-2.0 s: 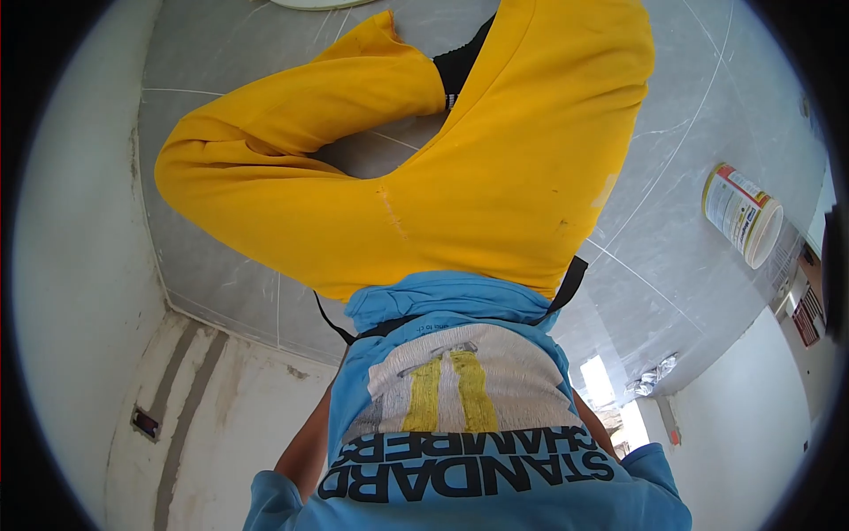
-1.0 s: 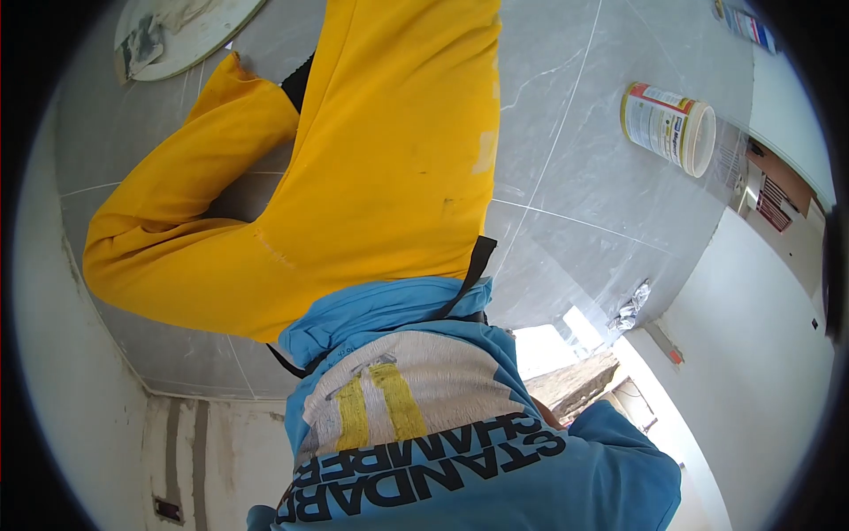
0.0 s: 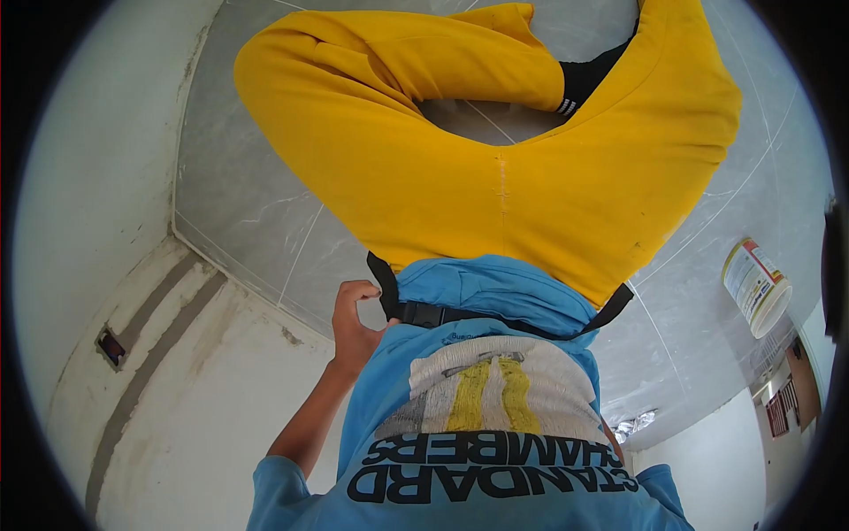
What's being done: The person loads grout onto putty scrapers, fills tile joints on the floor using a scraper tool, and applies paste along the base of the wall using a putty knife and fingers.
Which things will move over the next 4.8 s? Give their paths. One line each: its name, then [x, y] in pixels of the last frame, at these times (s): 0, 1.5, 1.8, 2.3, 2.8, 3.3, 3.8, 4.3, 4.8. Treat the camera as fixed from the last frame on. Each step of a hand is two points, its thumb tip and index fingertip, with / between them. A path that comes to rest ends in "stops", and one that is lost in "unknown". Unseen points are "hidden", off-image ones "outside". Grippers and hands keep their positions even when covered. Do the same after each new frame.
left hand: [401, 315]/[375, 291] [332, 335]/[319, 298] [479, 332]/[434, 313] [444, 414]/[428, 408] [366, 477]/[344, 447] outside outside outside outside
right hand: [552, 342]/[544, 341] [704, 223]/[694, 242] [694, 214]/[683, 224] [638, 331]/[642, 326] [761, 124]/[747, 115] unknown

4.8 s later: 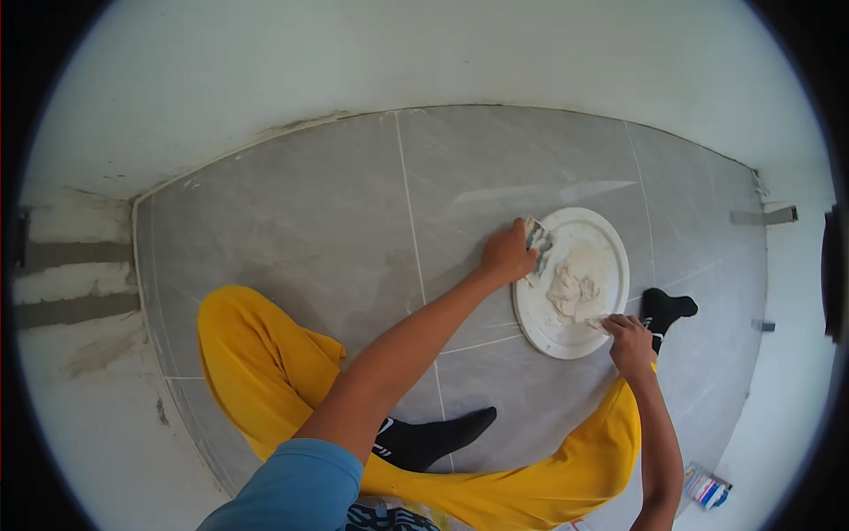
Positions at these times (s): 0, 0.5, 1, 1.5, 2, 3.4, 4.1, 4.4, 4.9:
metal putty scraper: [537, 247] [448, 227] [354, 180] [309, 177] [321, 254] [321, 232] [342, 204] [346, 198] [329, 189]
yellow plastic scraper: [600, 323] [530, 230] [473, 228] [400, 207] [361, 134] [413, 128] [442, 146] [376, 205] [392, 193]
left hand: [535, 250]/[518, 233] [425, 205]/[444, 203] [318, 157]/[334, 149] [272, 156]/[287, 150] [266, 199]/[288, 199] [269, 174]/[294, 168] [298, 165]/[316, 158] [305, 177]/[321, 171] [290, 166]/[300, 157]
right hand: [614, 332]/[607, 324] [521, 248]/[517, 216] [476, 237]/[440, 200] [391, 190]/[363, 168] [351, 137]/[343, 120] [398, 131]/[398, 123] [443, 136]/[436, 128] [374, 185]/[346, 157] [391, 164]/[359, 158]

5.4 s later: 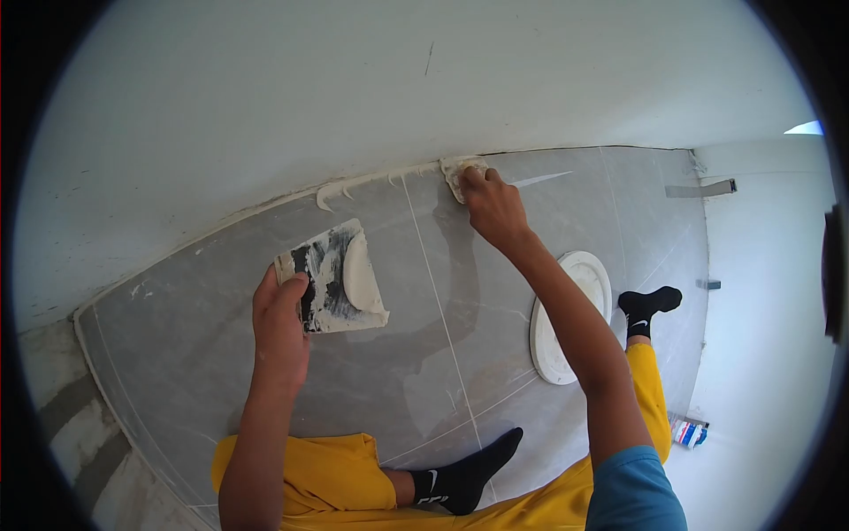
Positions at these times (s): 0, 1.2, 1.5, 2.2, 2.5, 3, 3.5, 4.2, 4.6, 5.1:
metal putty scraper: [334, 280] [350, 283] [359, 289] [330, 270] [338, 270] [343, 270] [348, 273] [406, 299] [443, 304] [428, 280]
yellow plastic scraper: [459, 175] [440, 180] [422, 302] [493, 190] [487, 169] [514, 173] [555, 251] [472, 330] [494, 330] [567, 217]
left hand: [301, 277]/[311, 259] [318, 277]/[329, 262] [329, 289]/[340, 279] [301, 264]/[308, 254] [308, 263]/[315, 249] [312, 262]/[318, 245] [319, 265]/[324, 246] [382, 297]/[391, 283] [410, 336]/[398, 302] [416, 297]/[408, 279]
right hand: [479, 195]/[469, 184] [459, 205]/[446, 196] [446, 302]/[418, 275] [513, 205]/[497, 187] [507, 188]/[495, 176] [534, 187]/[522, 171] [566, 241]/[550, 232] [479, 323]/[477, 310] [512, 338]/[493, 315] [575, 235]/[567, 216]

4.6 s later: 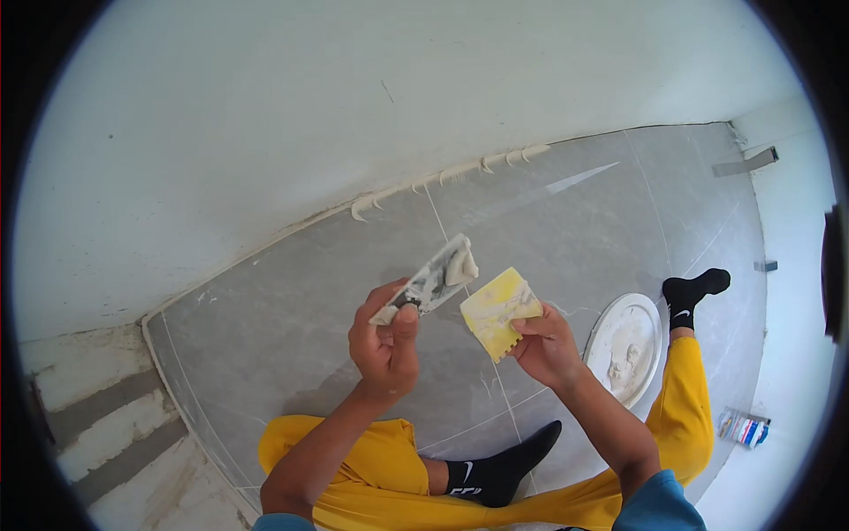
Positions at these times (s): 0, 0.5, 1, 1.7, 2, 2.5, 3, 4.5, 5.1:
metal putty scraper: [431, 281] [435, 268] [420, 264] [416, 268] [428, 272] [427, 290] [423, 269] [467, 309] [439, 291]
yellow plastic scraper: [501, 312] [575, 201] [556, 157] [583, 146] [584, 170] [489, 280] [515, 261] [528, 287] [521, 284]
left hand: [403, 308]/[394, 282] [422, 283]/[418, 269] [400, 262]/[395, 255] [392, 264]/[392, 253] [402, 264]/[407, 250] [401, 289]/[405, 276] [397, 274]/[403, 261] [463, 317]/[465, 294] [413, 277]/[421, 266]
right hand: [517, 318]/[501, 298] [584, 218]/[575, 201] [574, 169]/[561, 161] [596, 160]/[591, 153] [600, 177]/[596, 176] [495, 263]/[478, 262] [526, 280]/[513, 259] [539, 295]/[524, 286] [546, 299]/[521, 282]

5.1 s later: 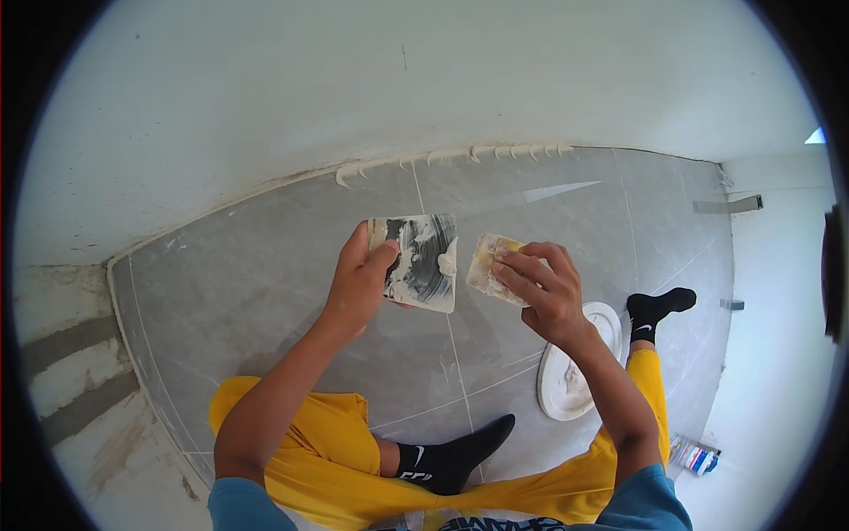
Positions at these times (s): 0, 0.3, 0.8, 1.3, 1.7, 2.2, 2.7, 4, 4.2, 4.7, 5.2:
metal putty scraper: [415, 262] [395, 249] [391, 254] [386, 259] [395, 261] [413, 265] [444, 266] [443, 254] [437, 256] [428, 266] [498, 262]
yellow plastic scraper: [497, 267] [498, 249] [573, 158] [567, 160] [586, 159] [465, 268] [610, 154] [448, 155] [428, 154] [336, 205] [561, 299]
left hand: [392, 243]/[401, 234] [375, 235]/[380, 225] [375, 235]/[372, 227] [370, 241]/[366, 231] [378, 242]/[377, 234] [393, 258]/[399, 250] [421, 244]/[427, 237] [421, 238]/[434, 239] [416, 243]/[429, 237] [399, 248]/[419, 233] [479, 251]/[488, 249]
right hand: [520, 286]/[498, 264] [524, 256]/[502, 250] [587, 173]/[578, 162] [588, 172]/[577, 163] [600, 172]/[592, 165] [499, 273]/[483, 260] [609, 164]/[608, 162] [442, 161]/[451, 163] [421, 161]/[430, 163] [329, 201]/[328, 200] [566, 308]/[559, 299]

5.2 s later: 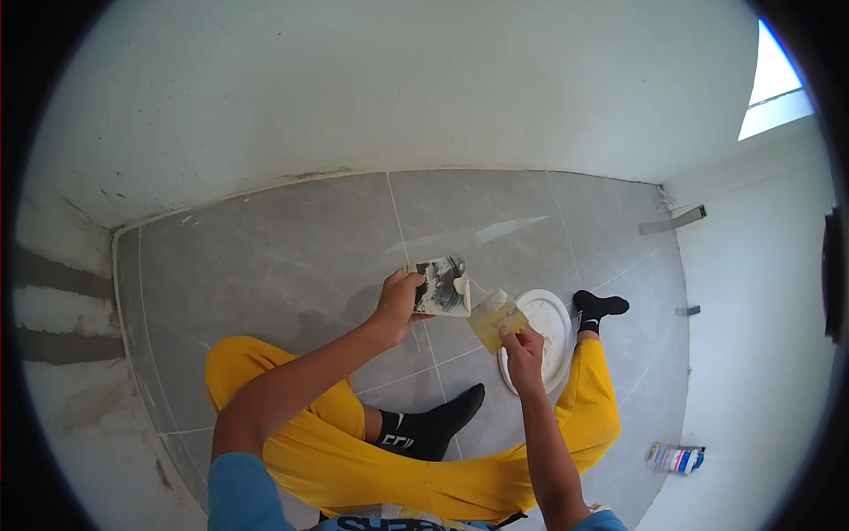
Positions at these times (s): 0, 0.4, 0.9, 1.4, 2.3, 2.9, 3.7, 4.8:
metal putty scraper: [439, 287] [426, 294] [454, 284] [499, 260] [504, 324] [410, 244] [403, 276] [425, 270]
yellow plastic scraper: [497, 320] [501, 266] [543, 362] [538, 390] [545, 376] [573, 294] [577, 300] [577, 300]
white bucket lid with putty: [540, 340] [540, 340] [492, 325] [487, 325] [514, 339] [545, 263] [559, 276] [559, 276]
left hand: [422, 277]/[430, 274] [417, 284]/[426, 284] [459, 257]/[462, 258] [503, 237]/[504, 229] [502, 328]/[504, 306] [399, 230]/[407, 222] [389, 258]/[394, 251] [406, 250]/[413, 243]
right hand: [502, 328]/[496, 320] [484, 338]/[481, 316] [510, 356]/[511, 360] [501, 351]/[499, 355] [514, 328]/[518, 326] [553, 288]/[553, 288] [586, 281]/[590, 278] [482, 272]/[463, 251]

